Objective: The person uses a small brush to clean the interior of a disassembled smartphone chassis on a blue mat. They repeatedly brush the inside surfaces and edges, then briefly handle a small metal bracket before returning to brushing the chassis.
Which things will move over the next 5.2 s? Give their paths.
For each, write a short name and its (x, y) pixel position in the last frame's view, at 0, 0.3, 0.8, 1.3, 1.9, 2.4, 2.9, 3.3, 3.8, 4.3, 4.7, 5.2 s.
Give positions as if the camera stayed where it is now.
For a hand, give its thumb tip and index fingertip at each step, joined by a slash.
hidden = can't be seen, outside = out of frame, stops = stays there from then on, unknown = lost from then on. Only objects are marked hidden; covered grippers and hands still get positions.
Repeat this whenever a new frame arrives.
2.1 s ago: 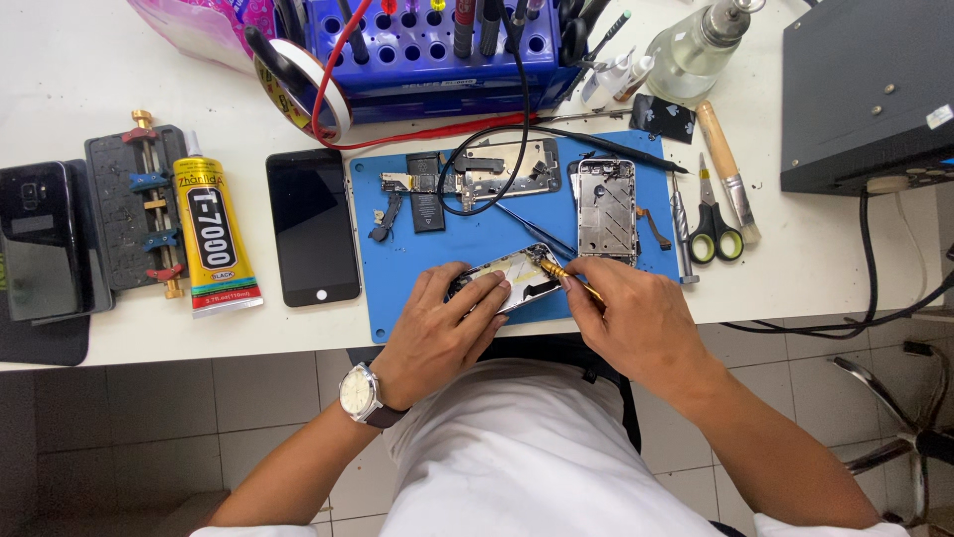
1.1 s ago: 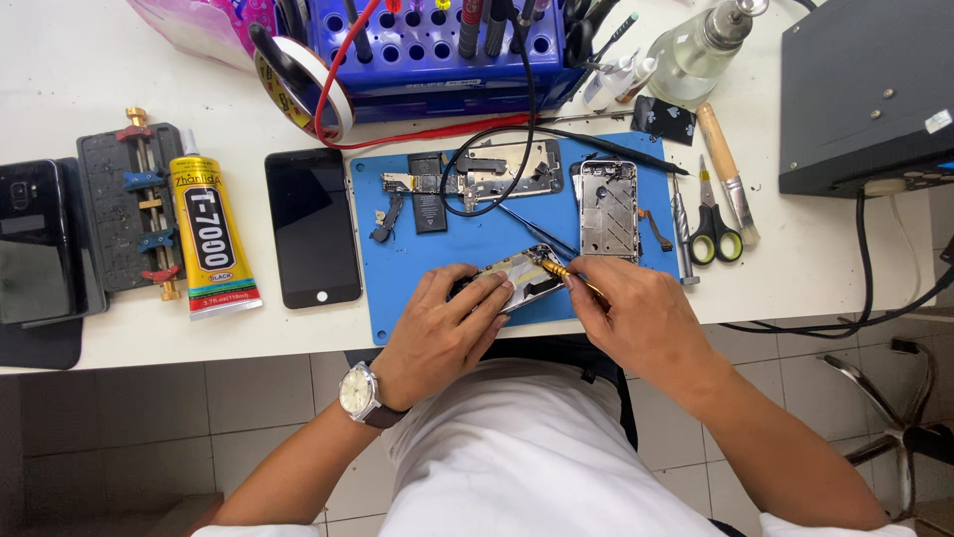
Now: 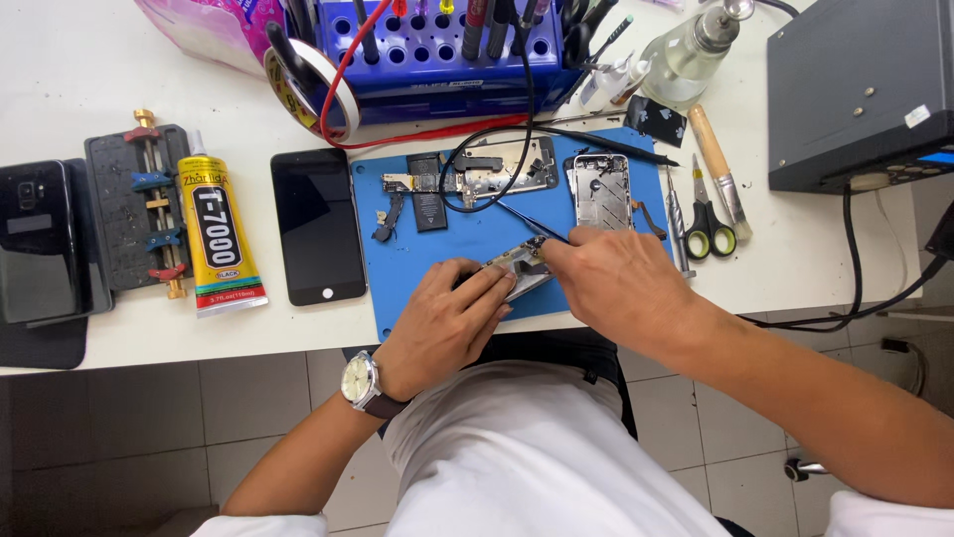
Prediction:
right hand: (562, 262)/(560, 267) (560, 257)/(565, 265) (554, 252)/(558, 258) (559, 253)/(576, 255) (553, 251)/(554, 258) (571, 254)/(560, 257) (559, 255)/(564, 259) (562, 248)/(591, 267) (572, 254)/(600, 268) (586, 251)/(596, 256) (579, 250)/(587, 255) (571, 247)/(576, 248)

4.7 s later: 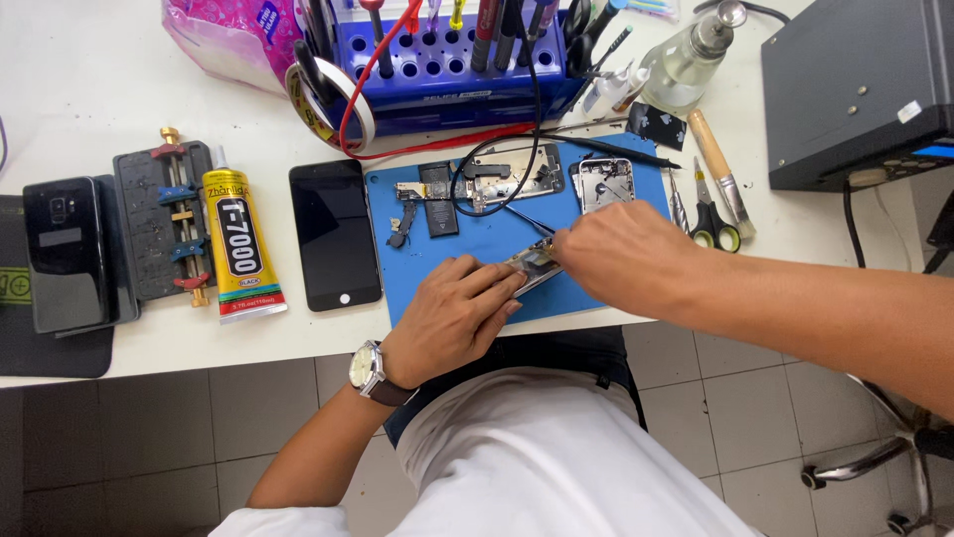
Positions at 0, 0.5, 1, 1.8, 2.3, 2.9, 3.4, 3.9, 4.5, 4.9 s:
right hand: (588, 247)/(596, 253) (580, 245)/(586, 246) (561, 243)/(559, 244) (563, 243)/(569, 240) (573, 248)/(574, 246) (580, 259)/(560, 251) (579, 255)/(569, 247) (575, 258)/(565, 250) (591, 262)/(577, 244) (587, 258)/(585, 254)

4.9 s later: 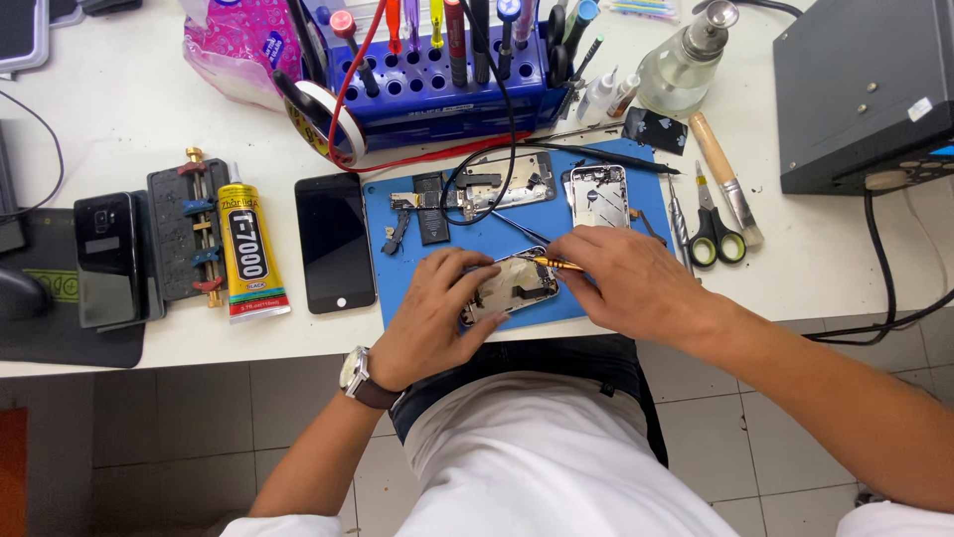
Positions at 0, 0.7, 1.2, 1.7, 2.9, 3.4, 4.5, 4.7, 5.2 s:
gold precision screwdriver: (563, 265) (551, 267) (568, 255) (551, 275) (532, 272) (525, 269) hidden hidden hidden
left hand: (501, 314)/(503, 273) (490, 241)/(498, 250) (497, 291)/(495, 260) (493, 321)/(499, 283) (494, 306)/(503, 278) stops
right hand: (564, 269)/(563, 266) (546, 273)/(536, 264) (562, 263)/(550, 251) (549, 282)/(547, 277) (540, 273)/(556, 288) (531, 273)/(551, 285) (530, 264)/(520, 256) (537, 264)/(531, 254) (537, 266)/(530, 255)

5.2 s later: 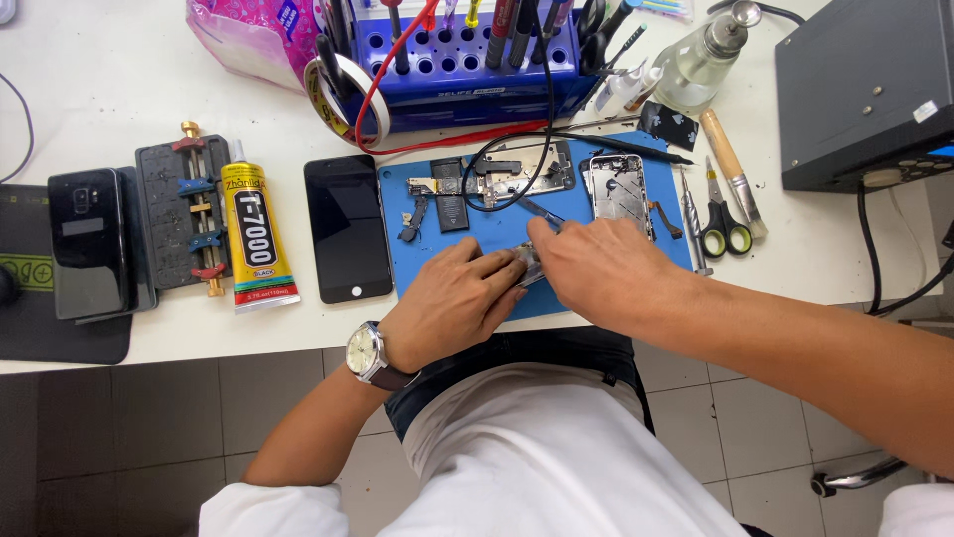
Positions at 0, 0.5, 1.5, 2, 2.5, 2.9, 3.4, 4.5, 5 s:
opened smartphone chassis with metal plate: (523, 265) (525, 269) (534, 271) (536, 272) (540, 276) (540, 276) (540, 276) (531, 270) (528, 270)
gold precision screwdriver: hidden hidden hidden (578, 251) (573, 250) (572, 250) (571, 250) (553, 262) (548, 268)
left hand: (519, 291)/(525, 267) (519, 295)/(526, 268) (523, 301)/(521, 272) (534, 309)/(512, 253) (525, 231)/(521, 247) (540, 224)/(545, 225) (532, 237)/(545, 228) (513, 311)/(510, 260) (513, 309)/(512, 276)
right hand: (563, 252)/(554, 241) (561, 254)/(546, 243) (570, 263)/(565, 249) (579, 254)/(571, 246) (572, 256)/(563, 248) (565, 252)/(555, 243) (565, 251)/(555, 242) (561, 269)/(561, 271) (558, 276)/(560, 281)

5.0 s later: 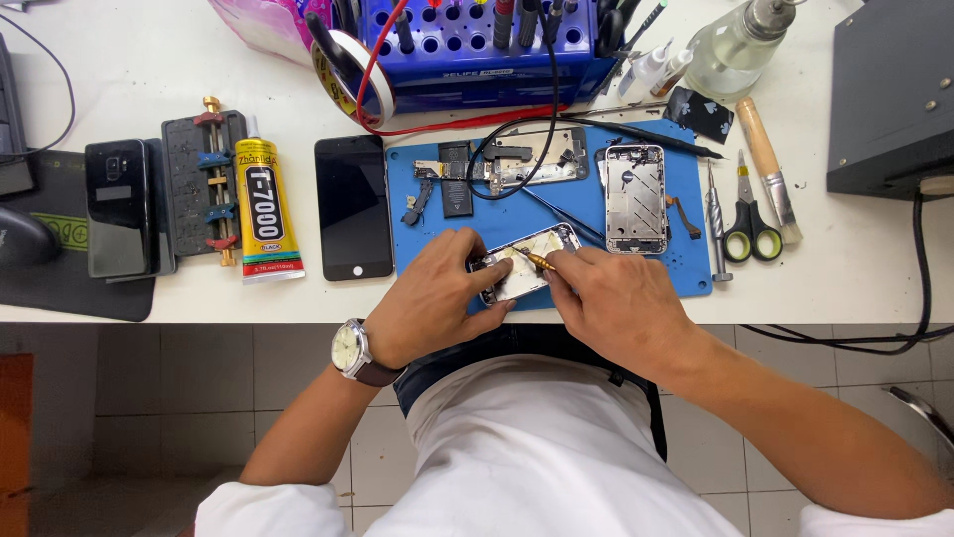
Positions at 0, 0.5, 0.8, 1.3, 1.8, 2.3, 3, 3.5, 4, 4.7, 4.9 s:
opened smartphone chassis with metal plate: (523, 264) (525, 264) (526, 265) (526, 263) (528, 261) (522, 255) (509, 263) stops
right hand: (553, 273)/(557, 278) (550, 274)/(552, 275) (549, 278)/(555, 278) (548, 278)/(557, 282) (546, 277)/(556, 284) (542, 266)/(541, 263) (541, 267)/(538, 257) (541, 268)/(540, 271) (537, 275)/(535, 256) stops

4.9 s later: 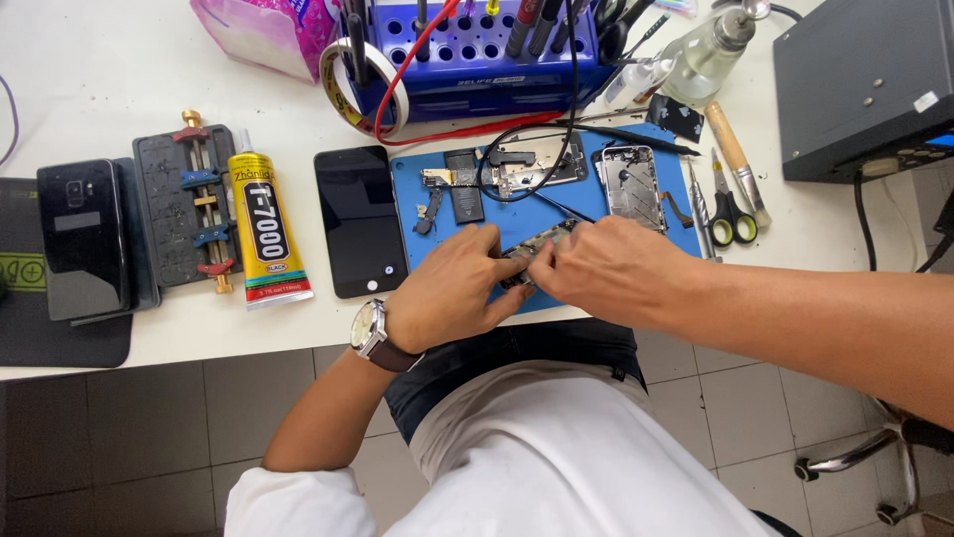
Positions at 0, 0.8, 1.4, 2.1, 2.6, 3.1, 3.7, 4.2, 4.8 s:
opened smartphone chassis with metal plate: (531, 255) (536, 257) (534, 261) (538, 258) (543, 257) (544, 258) stops
right hand: (581, 264)/(559, 254) (569, 261)/(569, 262) (557, 263)/(554, 253) (553, 268)/(545, 248) (567, 264)/(564, 257) stops

